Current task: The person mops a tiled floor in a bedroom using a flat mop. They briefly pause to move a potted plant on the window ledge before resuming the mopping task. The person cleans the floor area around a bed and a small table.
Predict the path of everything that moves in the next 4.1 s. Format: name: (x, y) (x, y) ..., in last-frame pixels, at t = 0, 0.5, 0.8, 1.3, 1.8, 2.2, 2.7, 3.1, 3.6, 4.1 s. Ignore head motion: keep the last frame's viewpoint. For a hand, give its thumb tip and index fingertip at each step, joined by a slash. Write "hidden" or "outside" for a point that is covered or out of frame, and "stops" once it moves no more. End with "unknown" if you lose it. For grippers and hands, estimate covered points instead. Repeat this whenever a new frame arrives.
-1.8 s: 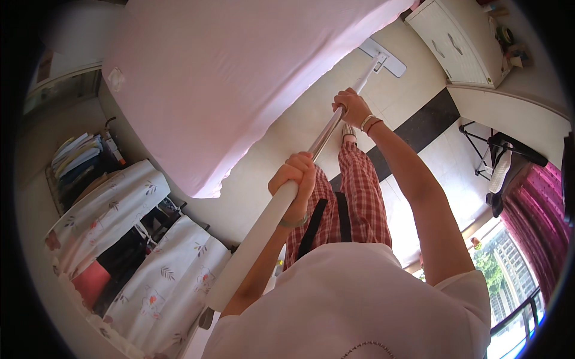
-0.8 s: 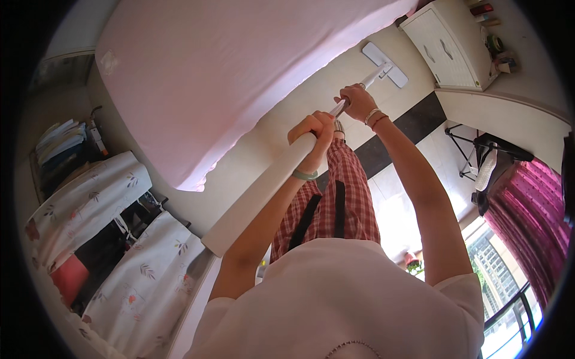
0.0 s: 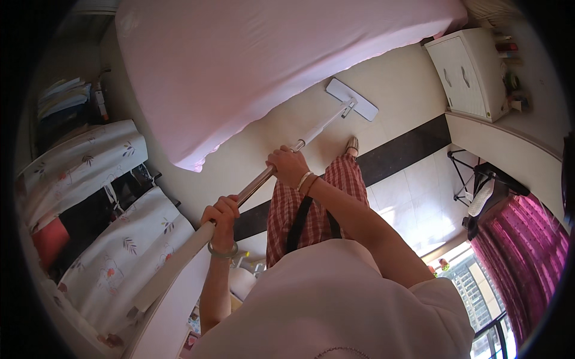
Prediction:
white flat mop with metal pole: (260, 180) (349, 138) (252, 205) (278, 215) (392, 179) (297, 215) (228, 217) (307, 227) (268, 239) (228, 205)
left hand: (230, 209)/(225, 219) (341, 163)/(331, 171) (229, 250)/(218, 260) (261, 266)/(251, 271) (389, 205)/(381, 209) (274, 249)/(264, 253) (202, 269)/(191, 272) (287, 263)/(276, 266) (239, 277)/(229, 279) (205, 264)/(195, 273)
right hand: (272, 168)/(273, 165) (352, 127)/(350, 125) (263, 186)/(261, 185) (288, 195)/(287, 194) (395, 164)/(394, 164) (305, 194)/(307, 195) (241, 194)/(241, 191) (319, 205)/(320, 206) (280, 212)/(282, 217) (240, 165)/(244, 173)

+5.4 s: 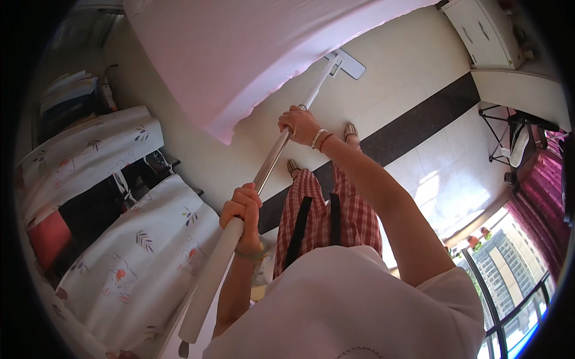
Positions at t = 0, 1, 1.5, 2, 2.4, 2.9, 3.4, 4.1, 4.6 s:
white flat mop with metal pole: (274, 154) (279, 178) (277, 155) (218, 249) (244, 212) (362, 145) (277, 204) (217, 224) (315, 209)
left hand: (255, 201)/(248, 213) (261, 228)/(252, 240) (255, 198)/(249, 207) (195, 294)/(194, 298) (214, 251)/(217, 254) (350, 175)/(340, 182) (245, 235)/(234, 239) (184, 257)/(177, 260) (289, 242)/(279, 247)
right hand: (286, 129)/(285, 130) (292, 153)/(293, 154) (294, 129)/(292, 130) (232, 232)/(232, 231) (263, 189)/(263, 188) (371, 126)/(370, 128) (297, 182)/(297, 182) (236, 204)/(238, 201) (329, 187)/(329, 189)

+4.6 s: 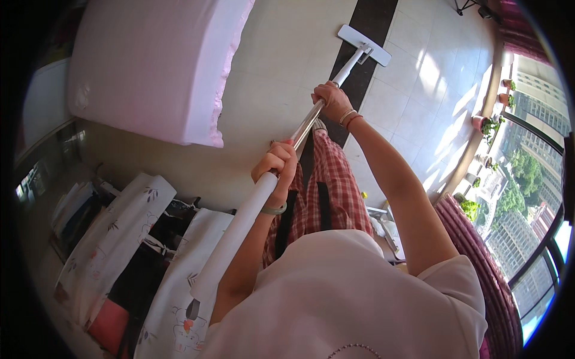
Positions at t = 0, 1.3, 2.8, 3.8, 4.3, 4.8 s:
white flat mop with metal pole: (309, 119) (187, 238) (219, 204) (162, 224) (167, 197) (169, 241)
left hand: (291, 159)/(283, 170) (163, 282)/(163, 286) (190, 243)/(185, 251) (141, 256)/(135, 260) (148, 233)/(147, 239) (154, 275)/(151, 279)
right hand: (317, 102)/(318, 102) (202, 216)/(203, 214) (241, 178)/(240, 177) (180, 201)/(179, 202) (184, 166)/(184, 166) (179, 216)/(183, 216)

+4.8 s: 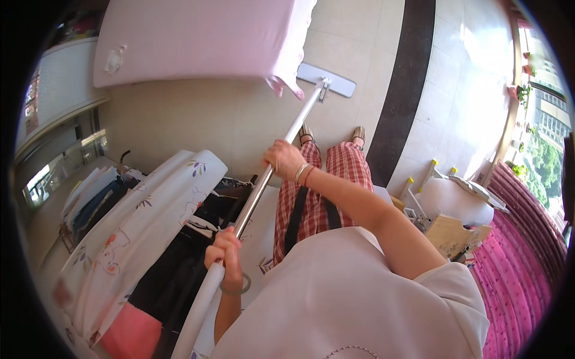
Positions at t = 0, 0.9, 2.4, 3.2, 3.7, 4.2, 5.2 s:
white flat mop with metal pole: (258, 190) (337, 106) (331, 144) (276, 143) (311, 148) (239, 138) (266, 152)
left hand: (233, 245)/(227, 255) (319, 140)/(310, 151) (306, 170)/(293, 176) (231, 161)/(218, 167) (280, 161)/(265, 164) (187, 164)/(170, 169) (222, 167)/(206, 168)
right hand: (265, 161)/(272, 161) (339, 88)/(343, 91) (342, 133)/(343, 133) (294, 135)/(294, 133) (326, 133)/(326, 138) (255, 131)/(258, 129) (287, 135)/(285, 141)

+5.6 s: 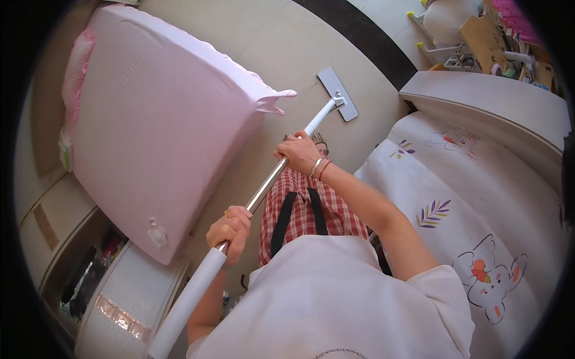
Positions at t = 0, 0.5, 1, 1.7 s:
white flat mop with metal pole: (270, 179) (306, 138) (256, 235) (309, 142)
left hand: (245, 227)/(234, 239) (282, 175)/(275, 188) (235, 287)/(236, 297) (290, 183)/(285, 195)
right hand: (279, 152)/(283, 153) (311, 116)/(315, 118) (268, 209)/(266, 209) (317, 119)/(316, 120)

